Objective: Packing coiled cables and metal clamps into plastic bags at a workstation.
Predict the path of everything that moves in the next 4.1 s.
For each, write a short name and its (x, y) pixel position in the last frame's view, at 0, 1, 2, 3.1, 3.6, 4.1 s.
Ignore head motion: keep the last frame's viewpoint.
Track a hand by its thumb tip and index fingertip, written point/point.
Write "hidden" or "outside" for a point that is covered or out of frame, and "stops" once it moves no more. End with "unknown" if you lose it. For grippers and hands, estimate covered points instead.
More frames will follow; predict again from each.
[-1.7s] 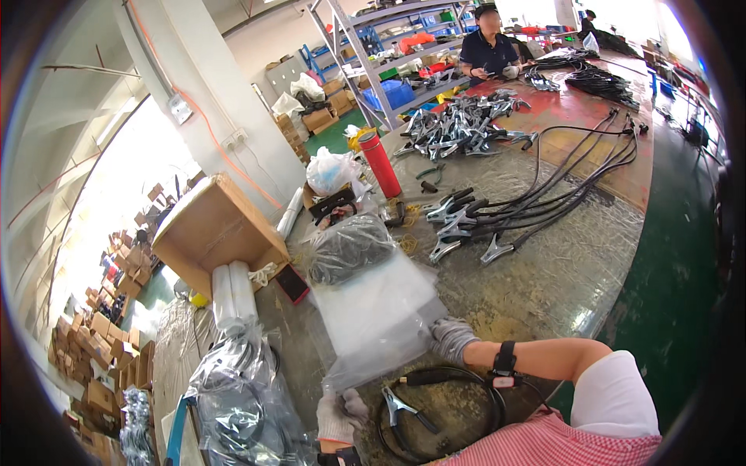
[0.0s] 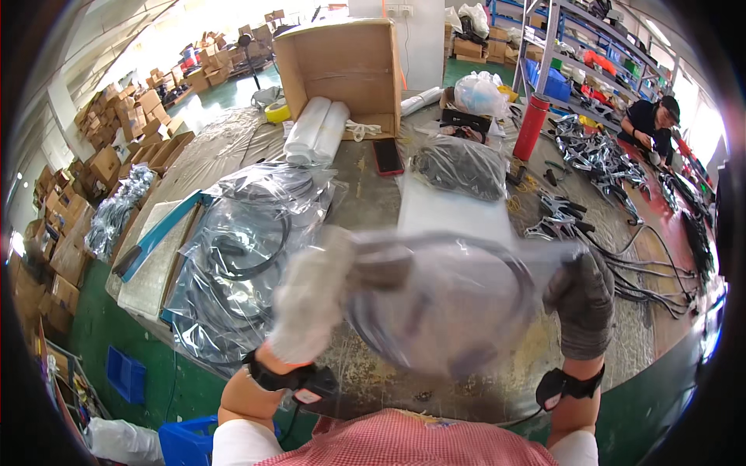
black cable with metal clamp: (437, 303) (253, 219) stops
clear plastic bag: (437, 301) (259, 220) stops
black cable with metal clamp: (619, 283) (619, 283) hidden (631, 290) (616, 312) (524, 339)
left hand: (342, 277)/(346, 246) (380, 327)/(383, 317) (354, 324)/(353, 318) (352, 323)/(346, 311) (499, 308)/(492, 299) (434, 345)/(431, 314)
right hand: (587, 271)/(559, 257) (514, 345)/(516, 337) (516, 328)/(520, 321) (577, 262)/(583, 260) (520, 317)/(519, 314) (442, 360)/(438, 346)

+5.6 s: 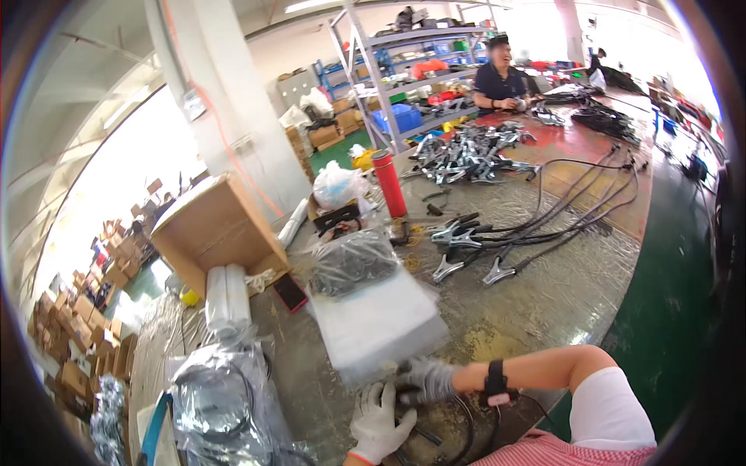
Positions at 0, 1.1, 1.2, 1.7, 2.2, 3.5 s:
black cable with metal clamp: (437, 425) (417, 424) (417, 424) (417, 424) (417, 424) (423, 424)
clear plastic bag: hidden (386, 340) (387, 337) (370, 343) (356, 358) (389, 377)
left hand: (411, 410)/(390, 384) (383, 364)/(359, 360) (379, 374)/(346, 368) (338, 385)/(331, 387) (351, 405)/(343, 410) (368, 420)/(376, 407)
right hand: (404, 395)/(393, 373) (406, 347)/(406, 349) (406, 342)/(408, 347) (433, 338)/(421, 330) (370, 403)/(358, 382) (445, 367)/(437, 381)

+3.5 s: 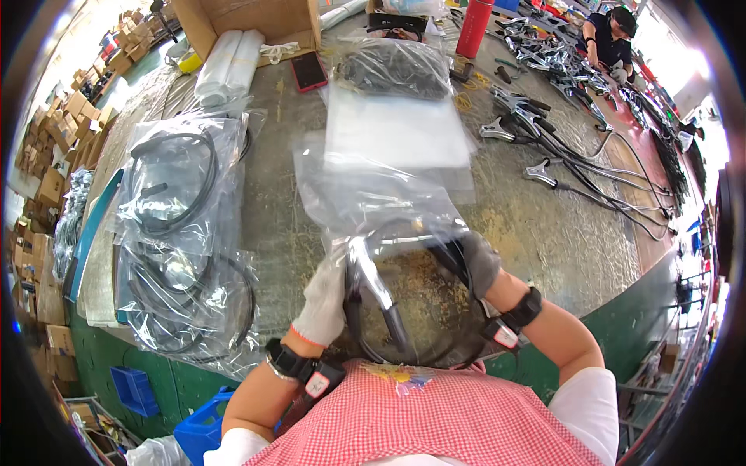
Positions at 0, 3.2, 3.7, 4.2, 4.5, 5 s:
black cable with metal clamp: (414, 291) (150, 68) (178, 139) (231, 137) (231, 137) hidden
clear plastic bag: (379, 210) (156, 57) (181, 136) (235, 133) (235, 133) hidden
black cable with metal clamp: (604, 203) (604, 203) (604, 203) (613, 214) (573, 220) (510, 240)
left hand: (337, 255)/(349, 241) (150, 116)/(159, 99) (199, 161)/(187, 139) (237, 207)/(232, 174) (411, 224)/(421, 196) (411, 220)/(408, 221)
right hand: (442, 230)/(424, 241) (494, 177)/(482, 170) (512, 215)/(509, 215) (565, 188)/(573, 176) (439, 238)/(445, 225) (515, 239)/(512, 235)

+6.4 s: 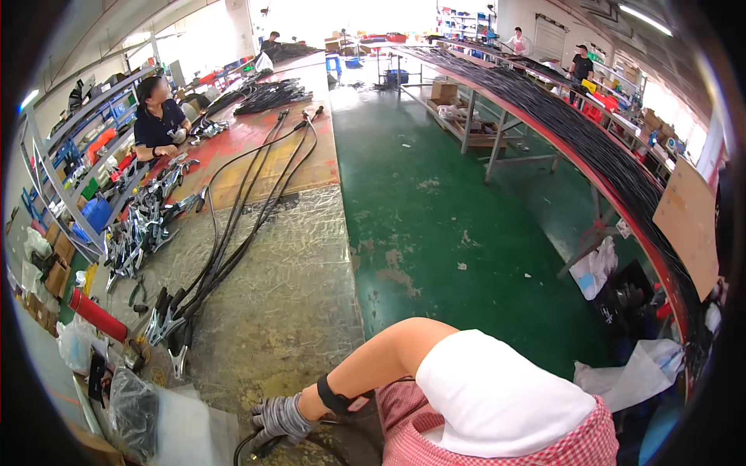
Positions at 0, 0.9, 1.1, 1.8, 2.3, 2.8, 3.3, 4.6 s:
black cable with metal clamp: (303, 449) (307, 450) (314, 450) (319, 460) (319, 460) outside outside outside
left hand: outside outside/(243, 460) outside/(240, 460) unknown
right hand: (295, 446)/(258, 443) (290, 455)/(263, 445) (288, 456)/(265, 448) (268, 465)/(265, 455) (270, 465)/(261, 455) (262, 443)/(242, 444) (225, 447)/(231, 440) (234, 414)/(225, 410)

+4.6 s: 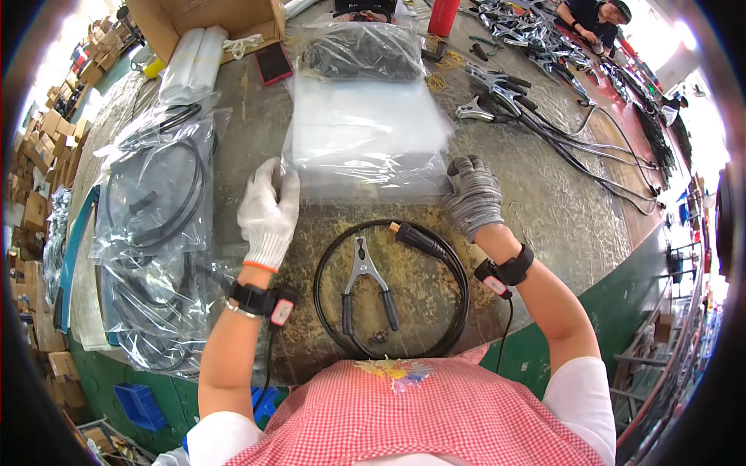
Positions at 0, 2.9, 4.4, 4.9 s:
clear plastic bag: (367, 151) (151, 184) stops
black cable with metal clamp: (568, 157) (568, 157) (530, 168) (484, 230)
left hand: (294, 173)/(280, 163) (135, 262)/(150, 259) (376, 209)/(386, 210) (362, 250)/(350, 235)
right hand: (447, 182)/(449, 171) (504, 157)/(497, 158) (452, 173)/(466, 174) (381, 225)/(386, 204)

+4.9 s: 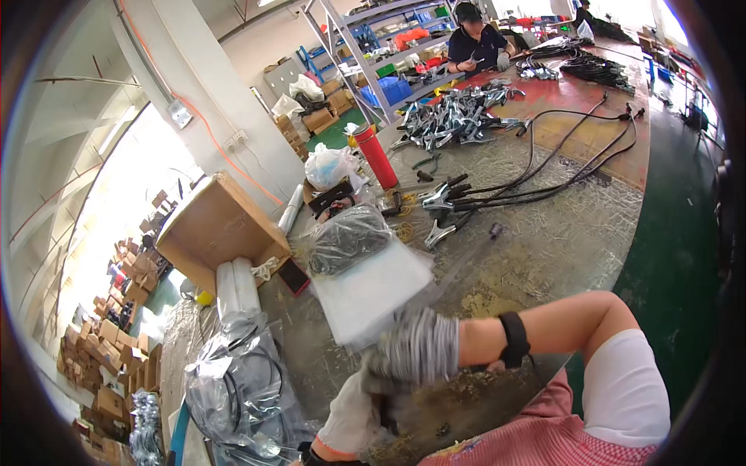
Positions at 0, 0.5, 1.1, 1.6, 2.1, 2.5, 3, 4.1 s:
black cable with metal clamp: (402, 344) (431, 388) (417, 395) (424, 386) (434, 402) (442, 400) (435, 398) (436, 401)
left hand: (371, 380)/(369, 376) (430, 437)/(409, 441) (391, 395)/(366, 375) (425, 392)/(396, 356) (410, 409)/(396, 381) (426, 385)/(406, 359) (434, 386)/(418, 357) (376, 338)/(365, 324)
right hand: (386, 363)/(388, 349) (444, 299)/(440, 312) (431, 353)/(427, 334) (424, 365)/(405, 352) (427, 371)/(406, 355) (407, 342)/(391, 325) (424, 333)/(411, 323) (403, 320)/(411, 320)

